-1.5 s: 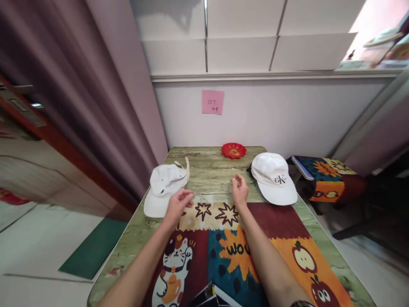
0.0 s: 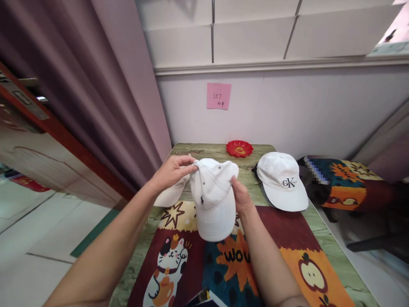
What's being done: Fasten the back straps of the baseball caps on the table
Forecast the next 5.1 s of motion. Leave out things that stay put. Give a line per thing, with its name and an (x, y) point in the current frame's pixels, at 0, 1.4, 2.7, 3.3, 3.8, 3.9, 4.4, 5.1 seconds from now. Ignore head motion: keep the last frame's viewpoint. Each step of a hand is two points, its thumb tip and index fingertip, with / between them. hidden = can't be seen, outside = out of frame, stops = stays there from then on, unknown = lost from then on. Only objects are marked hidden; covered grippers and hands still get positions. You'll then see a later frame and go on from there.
white baseball cap with navy polo logo: (214, 194) (217, 182) (218, 205) (217, 205) stops
left hand: (199, 168)/(199, 166) (200, 172)/(202, 171) (209, 191)/(209, 187) (206, 190)/(207, 185) (211, 193)/(206, 185) (210, 193)/(206, 185) (208, 194)/(203, 186) (207, 190)/(203, 183)
right hand: (230, 175)/(214, 175) (233, 182)/(233, 172) (217, 182)/(218, 187) (217, 185)/(217, 189) (215, 187)/(216, 193) (216, 187)/(215, 193) (216, 185)/(215, 191) (213, 187)/(212, 193)

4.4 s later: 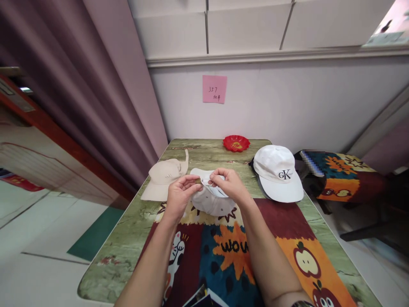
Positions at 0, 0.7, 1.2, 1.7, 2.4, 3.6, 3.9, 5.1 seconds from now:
left hand: (202, 186)/(198, 178) (201, 182)/(198, 176) (204, 183)/(203, 176) (203, 182)/(199, 177) (205, 184)/(202, 179) (206, 184)/(204, 182) (204, 183)/(203, 181) (203, 184)/(203, 186)
right hand: (211, 177)/(210, 184) (208, 179)/(207, 185) (210, 181)/(209, 186) (211, 181)/(212, 184) (208, 182)/(208, 182) (209, 186)/(210, 190) (209, 188)/(210, 190) (214, 185)/(216, 189)

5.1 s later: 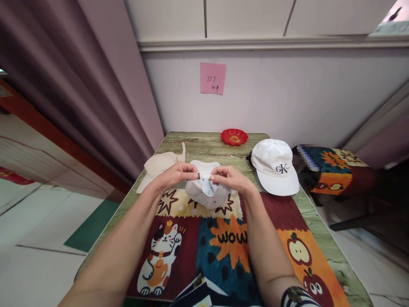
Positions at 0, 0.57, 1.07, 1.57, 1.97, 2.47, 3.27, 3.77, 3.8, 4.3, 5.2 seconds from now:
white baseball cap with navy polo logo: (207, 187) (208, 186) (207, 185) (205, 191) (209, 178) (203, 166) (279, 152) (275, 156) (274, 160) stops
left hand: (200, 178)/(199, 180) (195, 186)/(197, 183) (190, 182)/(194, 181) (150, 166)/(186, 154) (167, 156)/(203, 148) (184, 148)/(203, 140) (220, 204)/(220, 204) (215, 207)/(217, 206) (215, 207)/(217, 206) (214, 211)/(216, 209) (189, 186)/(190, 183)
right hand: (211, 179)/(213, 183) (224, 186)/(219, 179) (226, 186)/(224, 183) (245, 153)/(213, 152) (242, 155)/(221, 150) (233, 183)/(225, 182) (294, 169)/(295, 166) (295, 175)/(296, 172) (294, 178)/(295, 175) (289, 185)/(298, 189) (226, 160)/(228, 163)

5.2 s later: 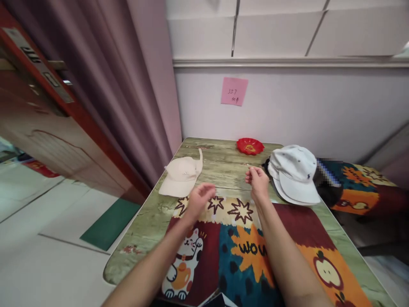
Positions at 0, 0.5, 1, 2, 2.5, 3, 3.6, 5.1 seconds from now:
beige baseball cap: (181, 175) (185, 174) (228, 158) (239, 187) (256, 192) (261, 200) (254, 203) (244, 195)
left hand: (215, 189)/(214, 187) (190, 173)/(186, 161) (227, 177)/(224, 158) (227, 170)/(221, 170) (240, 165)/(235, 167) (247, 166)/(247, 162) (247, 168)/(240, 171) (226, 178)/(224, 178)
right hand: (250, 166)/(250, 169) (255, 163)/(254, 166) (248, 157)/(240, 159) (261, 163)/(258, 162) (284, 156)/(272, 157) (248, 171)/(243, 170) (239, 172)/(241, 175) (237, 177)/(237, 183)

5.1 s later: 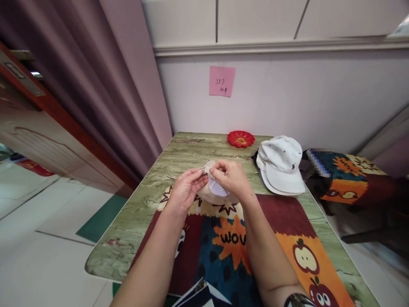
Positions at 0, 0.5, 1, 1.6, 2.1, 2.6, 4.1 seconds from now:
left hand: (203, 172)/(201, 172) (205, 170)/(201, 171) (210, 173)/(206, 173) (211, 175)/(207, 174) (211, 179)/(210, 176) (209, 176)/(205, 176) (211, 183)/(212, 181)
right hand: (214, 171)/(214, 176) (213, 173)/(214, 178) (214, 174)/(215, 177) (219, 177)/(219, 179) (217, 178)/(218, 179) (209, 180)/(207, 176) (218, 174)/(221, 180)

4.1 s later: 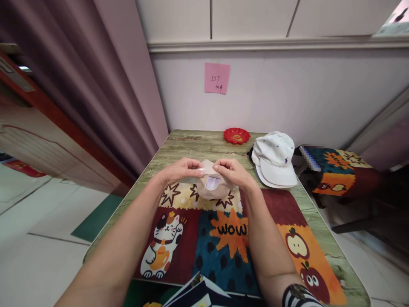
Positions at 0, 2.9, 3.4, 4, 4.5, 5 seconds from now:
beige baseball cap: (212, 181) (209, 154) (274, 149) (276, 153) stops
left hand: (206, 176)/(208, 175) (210, 169)/(214, 172) (214, 191)/(216, 190) stops
right hand: (214, 168)/(216, 174) (231, 162)/(231, 158) (293, 166)/(293, 162) (292, 171)/(293, 173) (289, 176)/(290, 183) unknown

